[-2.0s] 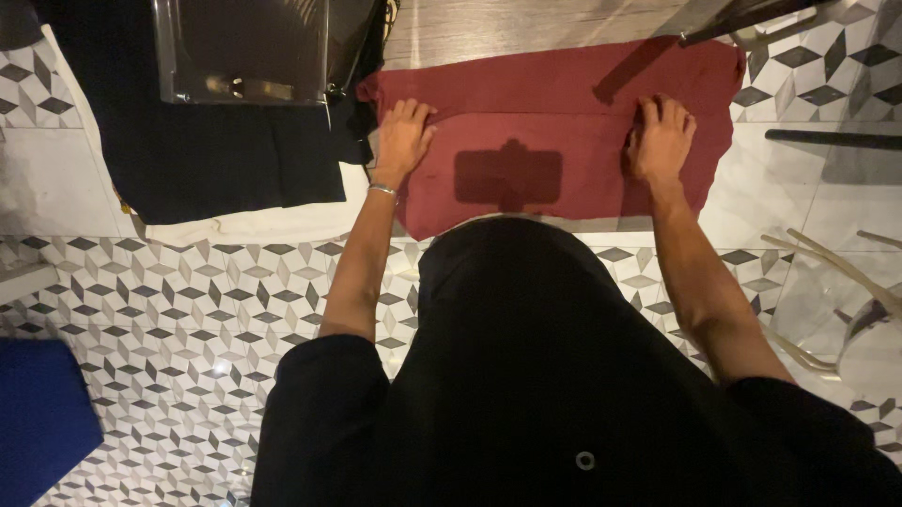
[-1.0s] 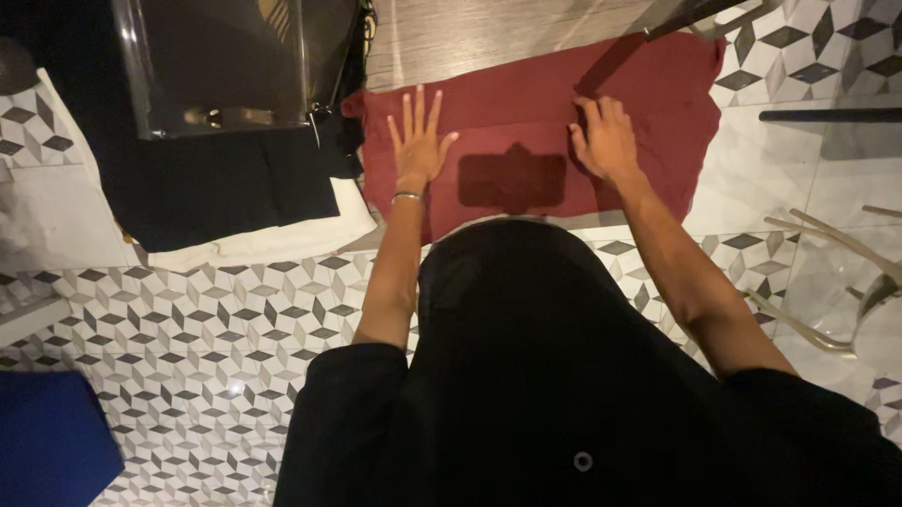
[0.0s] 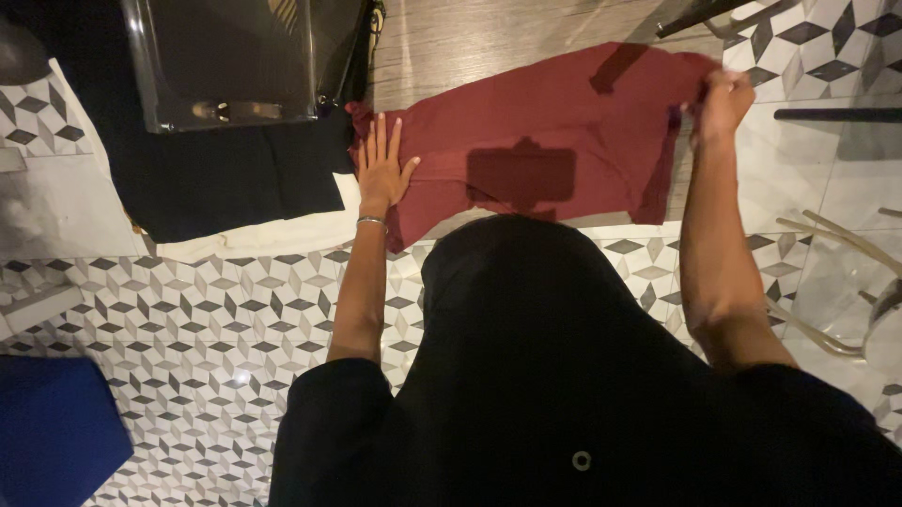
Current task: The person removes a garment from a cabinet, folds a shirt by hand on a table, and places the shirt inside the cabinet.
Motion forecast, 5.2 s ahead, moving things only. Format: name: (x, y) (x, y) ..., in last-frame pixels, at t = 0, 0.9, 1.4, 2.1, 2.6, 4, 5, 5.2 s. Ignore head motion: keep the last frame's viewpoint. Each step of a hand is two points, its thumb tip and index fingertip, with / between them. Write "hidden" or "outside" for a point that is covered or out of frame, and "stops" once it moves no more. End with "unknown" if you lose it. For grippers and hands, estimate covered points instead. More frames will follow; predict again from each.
dark red shirt: (530, 144) (527, 150) (531, 145) (533, 143) (529, 145) (531, 128) (532, 90) (532, 89)
left hand: (419, 158)/(396, 118) (475, 134)/(455, 87) (474, 136)/(454, 88) (472, 133)/(450, 88) (451, 147)/(426, 109) (418, 121)/(383, 90) (451, 137)/(436, 95) (439, 202)/(438, 158)
right hand: (711, 69)/(718, 71) (665, 72)/(681, 89) (714, 57)/(687, 47) (690, 81)/(700, 76) (680, 77)/(704, 51) (615, 89)/(641, 54) (548, 118)/(570, 64) (517, 183)/(518, 139)

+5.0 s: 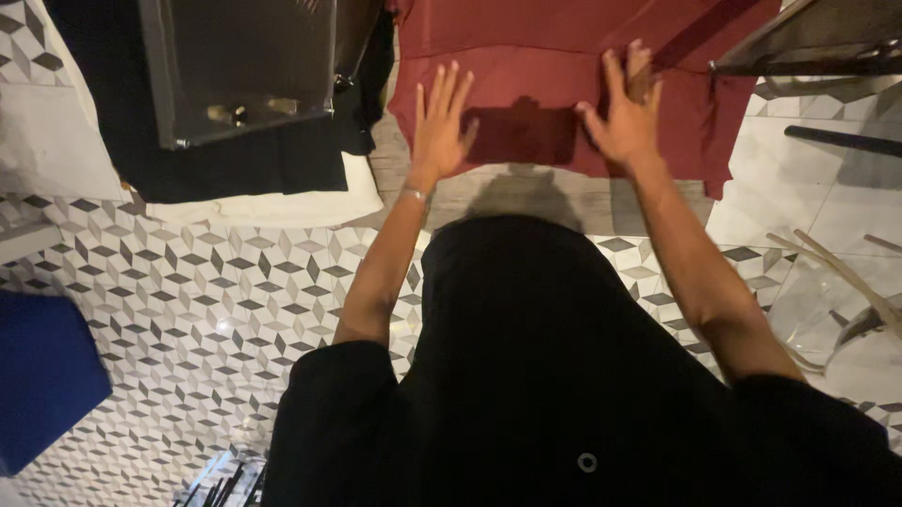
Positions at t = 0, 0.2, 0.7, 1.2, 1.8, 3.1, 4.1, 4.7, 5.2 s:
dark red shirt: (571, 77) (572, 76) (567, 84) (563, 106) (558, 100) (563, 111) (563, 125) (544, 122) (524, 118)
left hand: (477, 119)/(466, 70) (454, 188)/(460, 140) (425, 161)/(427, 154) (421, 195)/(423, 181) (414, 101)/(412, 100) (447, 163)/(423, 118) (442, 152)/(429, 117) (440, 161)/(424, 122) (459, 141)/(458, 125)
right hand: (582, 109)/(615, 53) (540, 176)/(548, 129) (565, 162)/(565, 154) (570, 186)/(569, 178) (576, 113)/(576, 107) (593, 166)/(609, 139) (695, 147)/(711, 145) (734, 148)/(725, 142) (715, 120)/(709, 115)

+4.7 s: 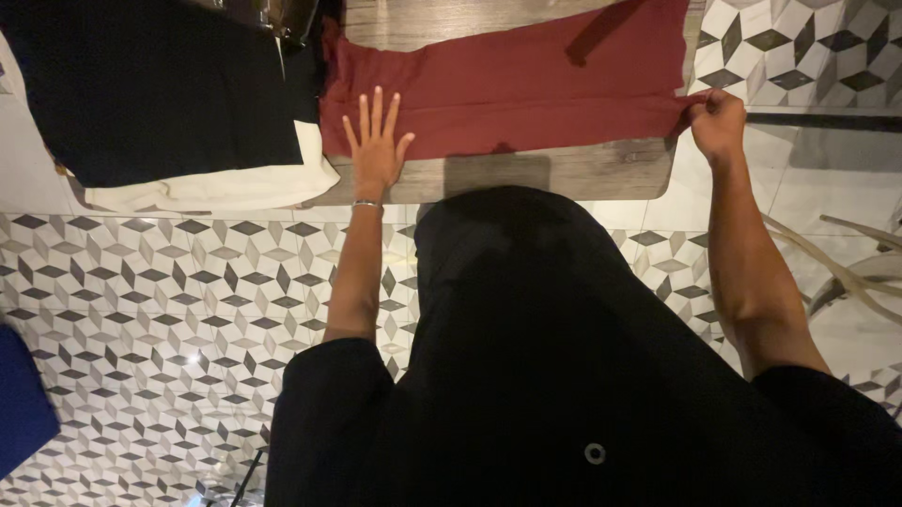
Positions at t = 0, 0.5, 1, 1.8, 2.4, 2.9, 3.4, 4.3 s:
dark red shirt: (514, 90) (495, 87) (487, 83) (492, 81) (507, 87) (513, 88) (519, 86) (645, 102)
left hand: (413, 135)/(395, 94) (432, 111)/(430, 94) (443, 107)/(435, 100) (419, 121)/(399, 87) (411, 131)/(390, 95) (410, 132)/(393, 96) (413, 135)/(396, 97) (586, 136)/(565, 86)
right hand: (697, 108)/(688, 103) (677, 81)/(671, 77) (647, 91)/(646, 95) (659, 94)/(664, 74) (672, 91)/(680, 84) (643, 94)/(672, 83) (639, 84)/(649, 68) (786, 82)/(786, 78)

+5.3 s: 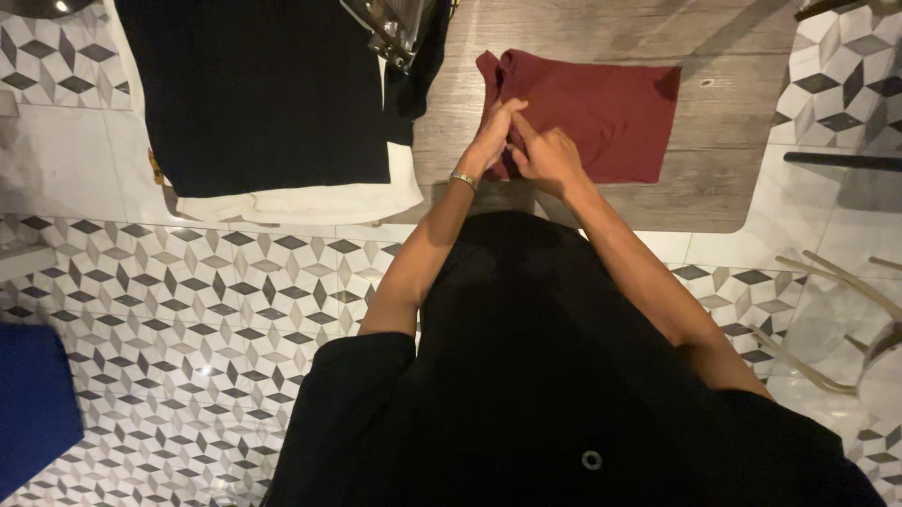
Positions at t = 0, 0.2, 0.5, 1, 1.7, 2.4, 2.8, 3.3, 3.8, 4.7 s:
dark red shirt: (584, 121) (590, 122) (591, 120) (597, 123) (584, 119) (567, 108) (560, 105) (559, 82) (556, 82) (566, 79)
left hand: (523, 101)/(519, 103) (509, 106)/(510, 115) (509, 98)/(503, 85) (521, 89)/(511, 79) (517, 176)/(512, 156) (472, 162)/(473, 155) (478, 157)/(468, 153) (491, 43)/(479, 6) (487, 25)/(486, 13) (548, 69)/(543, 23)
right hand: (513, 152)/(515, 113) (507, 158)/(508, 110) (506, 174)/(507, 122) (515, 184)/(515, 131) (629, 188)/(643, 147) (652, 167)/(659, 165) (638, 168)/(644, 159) (638, 69)/(641, 60) (641, 46)/(648, 21) (576, 87)/(599, 36)

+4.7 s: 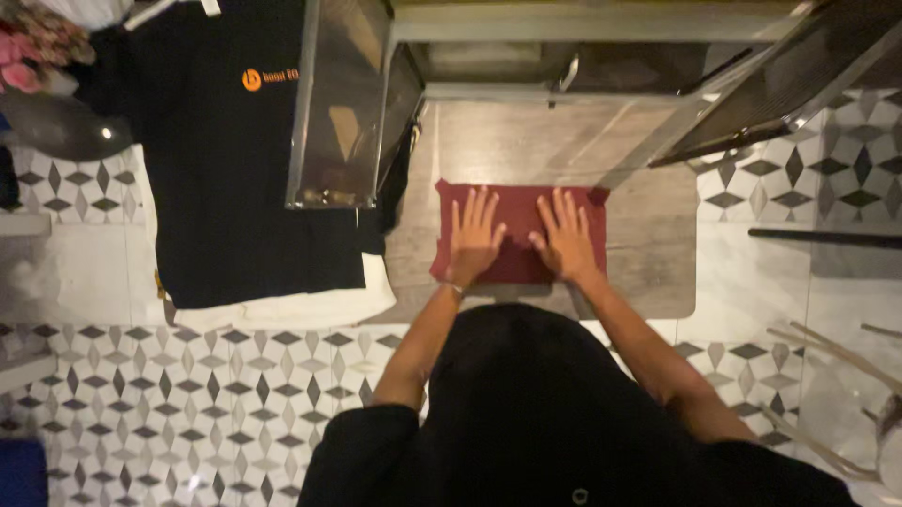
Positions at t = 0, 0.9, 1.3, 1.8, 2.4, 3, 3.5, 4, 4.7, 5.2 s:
dark red shirt: (520, 234) (526, 234) (526, 234) (520, 234) (504, 236) (499, 233) (499, 243) (501, 246) (497, 247) (485, 246)
left hand: (504, 226)/(493, 193) (517, 248)/(507, 211) (476, 254)/(464, 220) (498, 270)/(490, 234) (465, 253)/(481, 201) (489, 322)/(496, 280) (487, 328)/(492, 285) (477, 322)/(495, 288) (469, 316)/(492, 291) (455, 289)/(459, 274)
right hand: (531, 237)/(543, 198) (525, 254)/(538, 215) (573, 245)/(601, 211) (576, 245)/(602, 222) (539, 303)/(542, 285) (580, 256)/(582, 250) (558, 303)/(554, 306) (552, 302)/(539, 303) (564, 297)/(551, 297) (560, 285)/(562, 295)

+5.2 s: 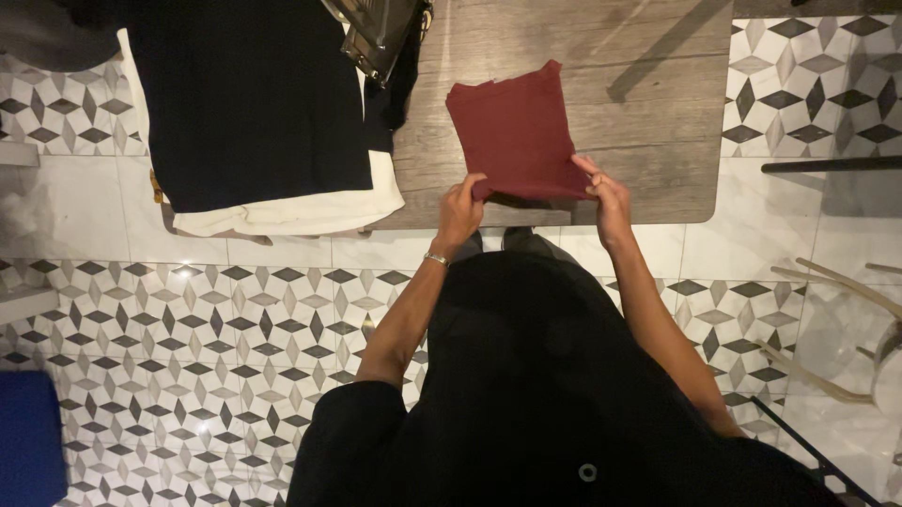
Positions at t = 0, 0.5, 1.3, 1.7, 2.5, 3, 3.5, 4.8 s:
dark red shirt: (516, 141) (507, 122) (506, 123) (508, 129) stops
left hand: (478, 194)/(483, 176) (465, 145)/(460, 138) (453, 115)/(454, 114) (451, 122)/(453, 127) (457, 123)/(450, 119) (474, 167)/(459, 149) (470, 167)/(460, 143) (504, 156)/(491, 115)
right hand: (595, 185)/(596, 196) (578, 112)/(569, 120) (554, 95)/(545, 93) (552, 110)/(551, 100) (558, 116)/(561, 117) (559, 155)/(565, 148) (552, 152)/(565, 128) (497, 158)/(509, 115)

